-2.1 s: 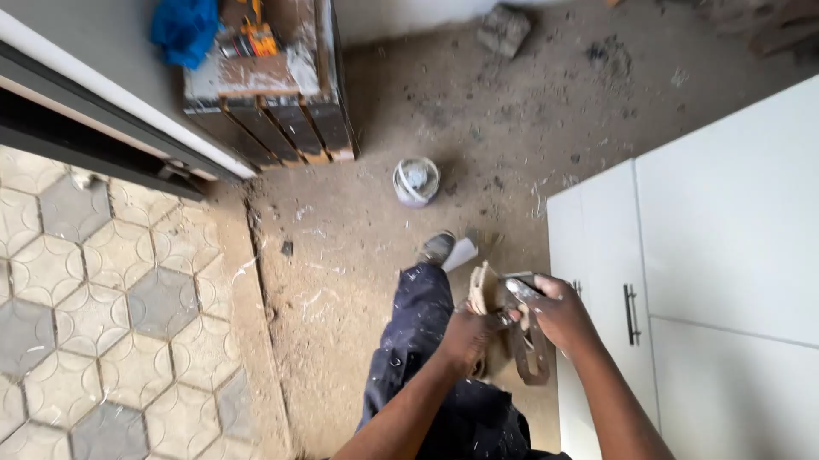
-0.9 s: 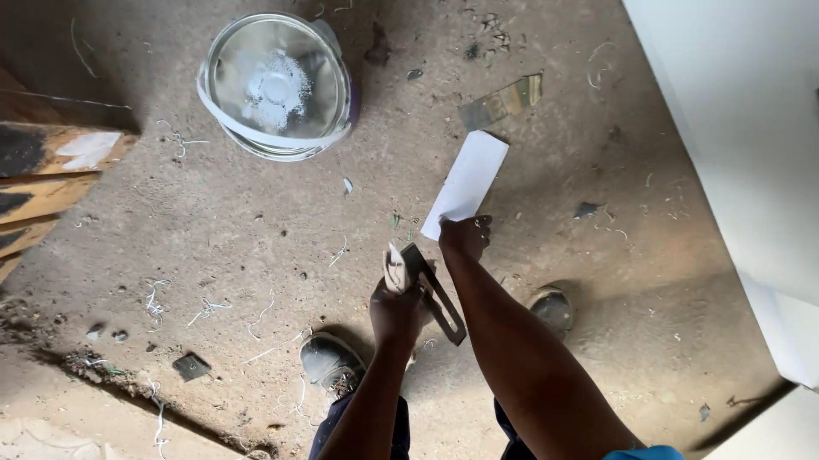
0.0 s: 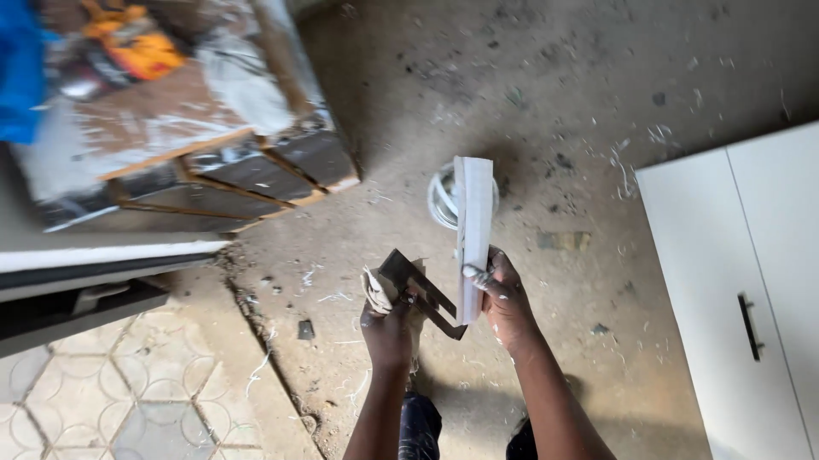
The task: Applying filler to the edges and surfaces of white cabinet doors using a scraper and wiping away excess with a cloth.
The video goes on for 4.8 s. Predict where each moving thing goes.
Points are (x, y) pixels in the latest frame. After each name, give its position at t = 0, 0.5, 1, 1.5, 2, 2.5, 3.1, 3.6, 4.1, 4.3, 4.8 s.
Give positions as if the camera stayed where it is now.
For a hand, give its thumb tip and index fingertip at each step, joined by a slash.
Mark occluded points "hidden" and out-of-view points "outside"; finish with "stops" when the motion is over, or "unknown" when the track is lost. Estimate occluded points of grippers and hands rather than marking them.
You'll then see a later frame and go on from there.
beige cloth: (380, 294) (147, 317) outside (29, 364) outside hidden (213, 440) (283, 401) (255, 423) (228, 420) (123, 375)
slotted metal scraper blade: (422, 294) (207, 295) (40, 318) (126, 347) outside hidden (265, 425) (307, 374) (279, 388) (254, 387) (161, 336)
stack of white paper strips: (473, 238) (317, 177) (171, 50) (199, 77) (199, 77) (199, 77) (199, 77) (199, 77) (310, 285) (294, 288) (236, 29)
left hand: (417, 303)/(407, 277) (189, 305)/(179, 285) (6, 335)/(18, 314) (85, 354)/(92, 309) outside unknown
right hand: (469, 272)/(470, 249) (213, 234)/(242, 194) outside/(91, 27) (220, 291)/(251, 255) outside outside (316, 369)/(319, 361) (334, 305)/(342, 310) (325, 297)/(334, 288) (308, 305)/(312, 298) (101, 87)/(103, 65)

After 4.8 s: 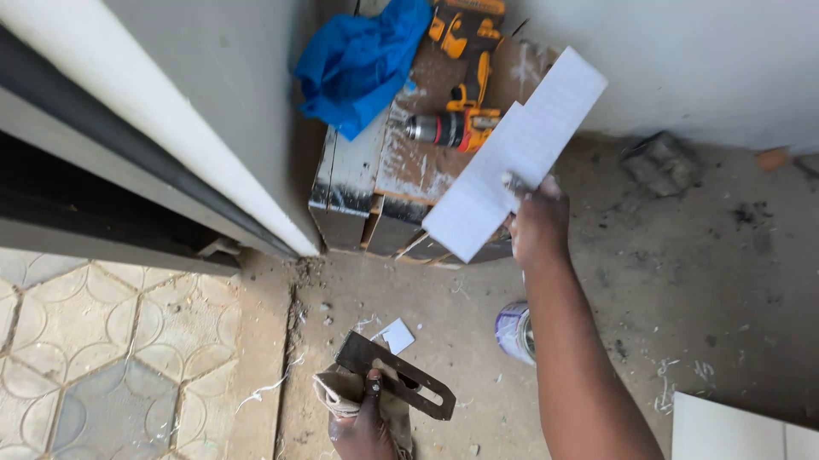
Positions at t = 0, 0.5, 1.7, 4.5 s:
beige cloth: (346, 394) (340, 349) (342, 421) hidden
slotted metal scraper blade: (395, 376) (395, 332) (368, 418) hidden
stack of white paper strips: (516, 155) (458, 98) hidden hidden
single white paper strip: (394, 337) (394, 337) (366, 350) hidden
left hand: (376, 373)/(360, 370) (376, 330)/(355, 327) (360, 420)/(339, 410) unknown
right hand: (501, 181)/(511, 168) (449, 104)/(431, 113) (391, 349)/(414, 333) unknown

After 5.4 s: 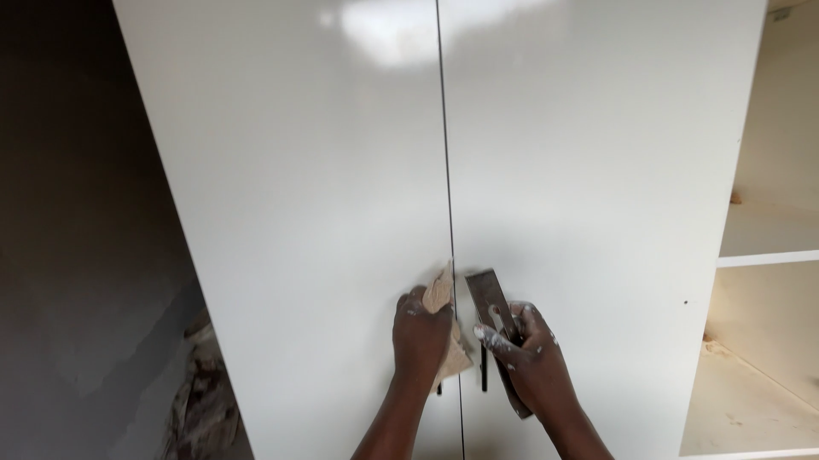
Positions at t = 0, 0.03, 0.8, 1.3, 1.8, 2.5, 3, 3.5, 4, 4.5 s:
beige cloth: (445, 326) (446, 330) (465, 414) (405, 385) (383, 365) (394, 314) (374, 233) (377, 228) (376, 230) (375, 213)
slotted metal scraper blade: (499, 335) (498, 339) (562, 382) (442, 308) (413, 292) (415, 240) (405, 152) (406, 143) (408, 155) (402, 93)
white cabinet door with black handle: (314, 224) (315, 232) (351, 288) (268, 232) (234, 208) (251, 170) stops
left hand: (443, 307)/(435, 290) (444, 306)/(438, 294) (455, 378)/(443, 347) (410, 352)/(413, 316) (386, 320)/(392, 311) (399, 291)/(405, 282) (374, 197)/(375, 198) (379, 181)/(372, 198) (370, 169)/(358, 185) (365, 164)/(369, 153)
right hand: (481, 330)/(489, 322) (480, 333)/(488, 324) (553, 354)/(547, 369) (442, 277)/(436, 299) (415, 259)/(414, 284) (415, 206)/(423, 237) (402, 119)/(395, 142) (400, 112)/(393, 134) (397, 121)/(397, 146) (394, 57)/(390, 81)

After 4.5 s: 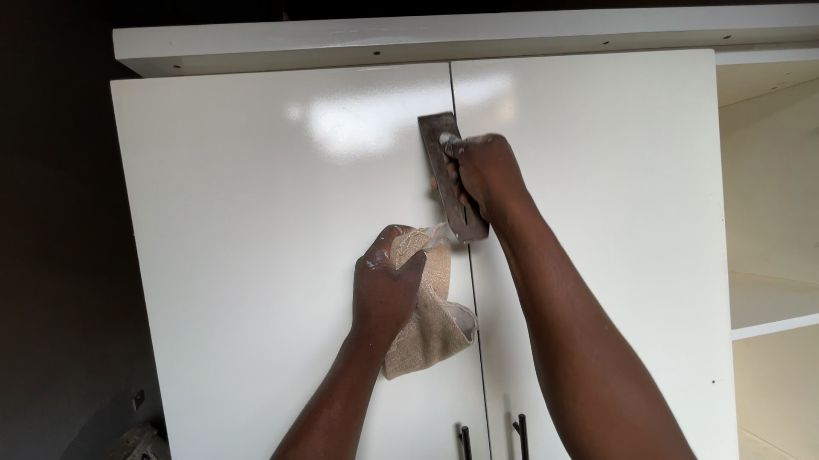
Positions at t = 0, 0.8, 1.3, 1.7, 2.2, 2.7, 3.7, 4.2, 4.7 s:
beige cloth: (429, 310) (432, 344) outside outside hidden hidden hidden hidden hidden
slotted metal scraper blade: (452, 178) (457, 199) outside outside outside hidden hidden hidden outside
white cabinet door with black handle: (297, 262) (297, 262) (326, 345) (314, 380) outside hidden hidden hidden hidden
left hand: (418, 254)/(415, 241) (444, 276)/(408, 301) (479, 455)/(479, 458) outside outside unknown
right hand: (444, 143)/(438, 166) (455, 165)/(452, 185) (547, 446)/outside outside outside unknown

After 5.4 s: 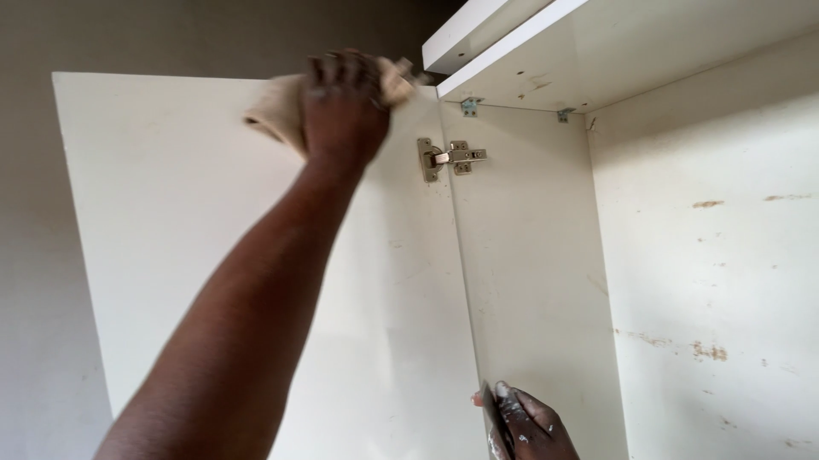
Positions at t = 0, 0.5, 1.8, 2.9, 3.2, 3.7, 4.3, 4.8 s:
beige cloth: (314, 105) (338, 193) (320, 199) (325, 202) (325, 202) (286, 193) (234, 190) (236, 184)
slotted metal scraper blade: (495, 422) (506, 373) (436, 157) (429, 131) (427, 132) (422, 126) (431, 140) (427, 113)
white cabinet door with black handle: (275, 268) (275, 268) (275, 268) (275, 268) (275, 268) (275, 268) (291, 260) (295, 261)
left hand: (390, 96)/(368, 65) (399, 211)/(410, 173) (386, 219)/(389, 179) (388, 220)/(393, 179) (388, 218)/(393, 181) (355, 188)/(355, 158) (294, 143)/(276, 105) (318, 147)/(332, 110)
right hand: (504, 390)/(471, 402) (487, 368)/(507, 311) (431, 172)/(438, 149) (424, 142)/(431, 132) (424, 145)/(431, 134) (419, 139)/(431, 135) (427, 150)/(447, 141) (426, 131)/(442, 122)

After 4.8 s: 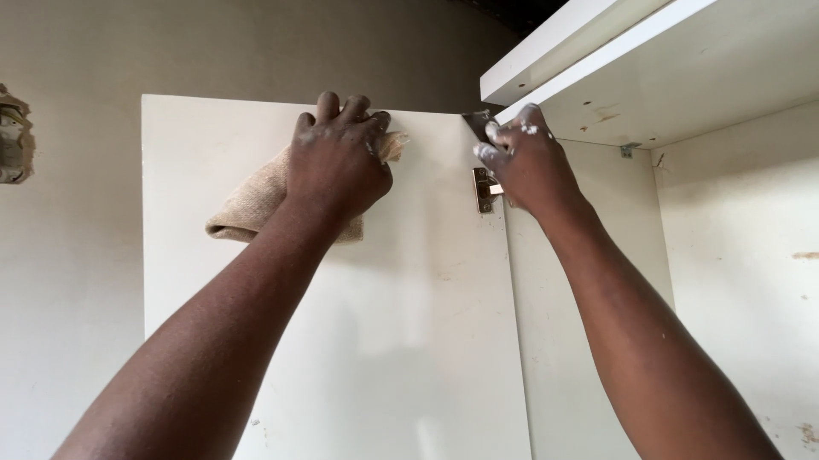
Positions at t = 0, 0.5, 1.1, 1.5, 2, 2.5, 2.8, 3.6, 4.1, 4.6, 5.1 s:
beige cloth: (282, 198) (358, 153) (366, 153) (210, 194) (156, 201) (153, 197) (141, 204) (119, 275) (102, 277) (102, 295) (102, 317)
slotted metal scraper blade: (484, 132) (500, 178) (498, 177) (487, 149) (482, 144) (427, 131) (340, 119) (376, 126) (224, 110) (157, 100) (142, 96)
white cabinet door with black handle: (333, 281) (327, 275) (321, 273) (326, 277) (325, 281) (323, 279) (319, 290) (279, 300) (233, 306) (191, 329) (136, 357)
left hand: (367, 163)/(383, 126) (472, 134)/(462, 111) (437, 86)/(438, 78) (301, 111)/(293, 101) (257, 102)/(248, 110) (258, 108)/(253, 107) (246, 127)/(261, 112) (142, 172)/(143, 155) (125, 177)/(136, 128) (114, 194)/(134, 139) (106, 213)/(134, 163)
right hand: (483, 149)/(499, 141) (499, 196)/(509, 173) (498, 199)/(511, 169) (502, 170)/(495, 149) (496, 165)/(490, 148) (446, 155)/(439, 141) (365, 144)/(353, 123) (397, 156)/(387, 130) (250, 136)/(259, 138) (185, 130)/(203, 126) (142, 125)/(171, 122)

